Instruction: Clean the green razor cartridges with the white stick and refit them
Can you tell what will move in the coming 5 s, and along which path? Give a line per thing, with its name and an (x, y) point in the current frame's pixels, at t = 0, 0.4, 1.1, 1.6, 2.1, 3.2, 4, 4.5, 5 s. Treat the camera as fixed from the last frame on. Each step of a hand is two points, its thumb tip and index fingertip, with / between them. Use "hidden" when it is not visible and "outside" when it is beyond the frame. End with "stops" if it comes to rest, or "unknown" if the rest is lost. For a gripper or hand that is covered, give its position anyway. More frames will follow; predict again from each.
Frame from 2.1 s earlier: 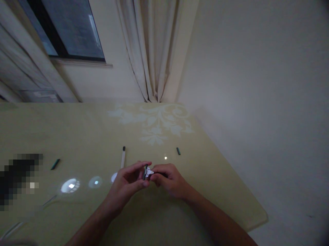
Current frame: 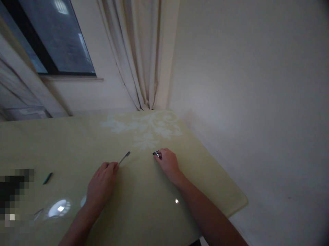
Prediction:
white cleaning stick with dark bristles: (122, 161) (150, 159) (178, 140) (164, 147) (148, 164) (150, 164) (146, 166) (146, 166) (150, 167)
green razor cartridge: (168, 152) (168, 152) (166, 150) (154, 165) (139, 170) (141, 174) (139, 175) (134, 170) (137, 174)
left hand: (116, 166)/(117, 167) (152, 158)/(151, 157) (169, 151)/(166, 146) (156, 168)/(152, 163) (139, 172)/(139, 165) (143, 179)/(140, 168) (141, 179)/(138, 169) (137, 175)/(134, 165) (140, 181)/(139, 170)
right hand: (155, 156)/(157, 156) (149, 155)/(149, 159) (177, 135)/(174, 140) (161, 145)/(159, 152) (141, 169)/(146, 176) (142, 170)/(145, 176) (148, 168)/(145, 169) (148, 166)/(147, 171) (149, 169)/(146, 169)

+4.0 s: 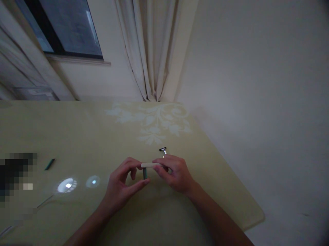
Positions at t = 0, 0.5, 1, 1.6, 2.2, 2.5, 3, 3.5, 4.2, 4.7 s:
white cleaning stick with dark bristles: (153, 165) (153, 164) (158, 166) (156, 164) (165, 161) (164, 162) (161, 164) (160, 167) (159, 168) (161, 166)
green razor cartridge: (145, 174) (140, 167) (143, 173) (147, 175) (149, 178) (149, 177) (144, 172) (146, 182) (147, 182) (148, 177)
left hand: (147, 177)/(143, 166) (142, 173)/(140, 161) (145, 180)/(145, 167) (148, 185)/(147, 174) (150, 186)/(151, 172) (149, 185)/(151, 170) (139, 171)/(143, 170) (142, 177)/(147, 181) (143, 177)/(148, 179) (150, 184)/(148, 169)
right hand: (155, 167)/(151, 166) (155, 164)/(153, 169) (157, 169)/(152, 167) (154, 167)/(158, 169) (152, 168)/(153, 174) (150, 170)/(153, 175) (150, 177)/(149, 178) (149, 181)/(151, 184) (147, 182)/(151, 184) (148, 177)/(151, 180)

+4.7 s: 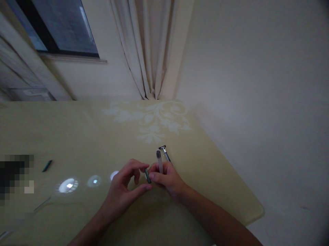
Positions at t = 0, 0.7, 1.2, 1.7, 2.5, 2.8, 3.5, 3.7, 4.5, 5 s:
white cleaning stick with dark bristles: (160, 165) (154, 160) (148, 164) (150, 160) (146, 165) (145, 166) (150, 161) (147, 165) (150, 159) (146, 168)
green razor cartridge: (148, 176) (139, 165) (137, 165) (135, 161) (136, 161) (136, 160) (136, 162) (139, 164) (136, 160) (136, 159)
left hand: (150, 183)/(148, 167) (142, 170)/(142, 157) (140, 168)/(140, 156) (137, 166)/(136, 154) (138, 166)/(138, 154) (138, 165)/(138, 153) (139, 166)/(139, 154) (140, 168)/(141, 155) (138, 165)/(139, 153) (137, 164)/(137, 153)
right hand: (148, 176)/(151, 179) (155, 159)/(147, 164) (152, 164)/(145, 163) (152, 164)/(146, 163) (148, 167)/(143, 171) (147, 167)/(141, 171) (151, 162)/(147, 170) (148, 166)/(146, 174) (151, 161)/(153, 172) (146, 168)/(153, 180)

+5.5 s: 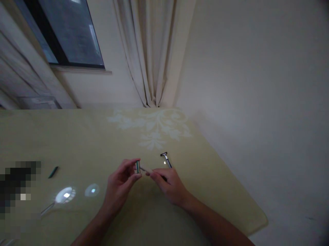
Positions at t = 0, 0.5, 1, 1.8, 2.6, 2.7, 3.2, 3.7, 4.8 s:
white cleaning stick with dark bristles: (149, 173) (149, 174) (148, 176) (152, 169) (151, 170) (152, 167) (151, 171) (152, 167) (147, 178)
right hand: (150, 173)/(150, 186) (151, 173)/(145, 182) (150, 176)/(146, 187) (153, 169)/(148, 178) (152, 170)/(147, 179) (152, 168)/(148, 176) (152, 169)/(147, 179) (152, 168)/(149, 177) (150, 175)/(144, 185)

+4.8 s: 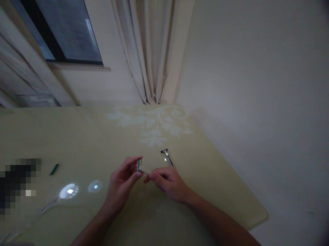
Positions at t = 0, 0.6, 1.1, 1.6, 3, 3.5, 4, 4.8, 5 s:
white cleaning stick with dark bristles: (148, 174) (151, 168) (149, 170) (151, 168) (148, 169) (150, 167) (148, 170) (153, 164) (150, 166)
right hand: (150, 171)/(144, 181) (152, 169)/(144, 179) (151, 169)/(144, 181) (153, 167)/(145, 178) (150, 169)/(146, 178) (152, 167)/(145, 178) (151, 169)/(145, 179) (153, 164)/(147, 175) (152, 166)/(146, 177)

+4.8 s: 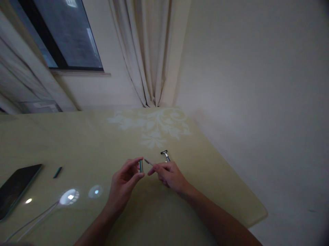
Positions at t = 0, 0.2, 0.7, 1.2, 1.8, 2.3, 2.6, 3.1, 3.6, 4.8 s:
white cleaning stick with dark bristles: (153, 165) (151, 167) (152, 167) (151, 167) (149, 170) (153, 165) (150, 169) (148, 174) (150, 170) (148, 174)
right hand: (153, 165)/(147, 176) (152, 167)/(147, 178) (153, 165)/(146, 177) (152, 166)/(147, 179) (150, 168)/(146, 181) (153, 164)/(148, 178) (152, 167)/(146, 182) (151, 170)/(144, 185) (151, 169)/(146, 183) (149, 170)/(145, 187)

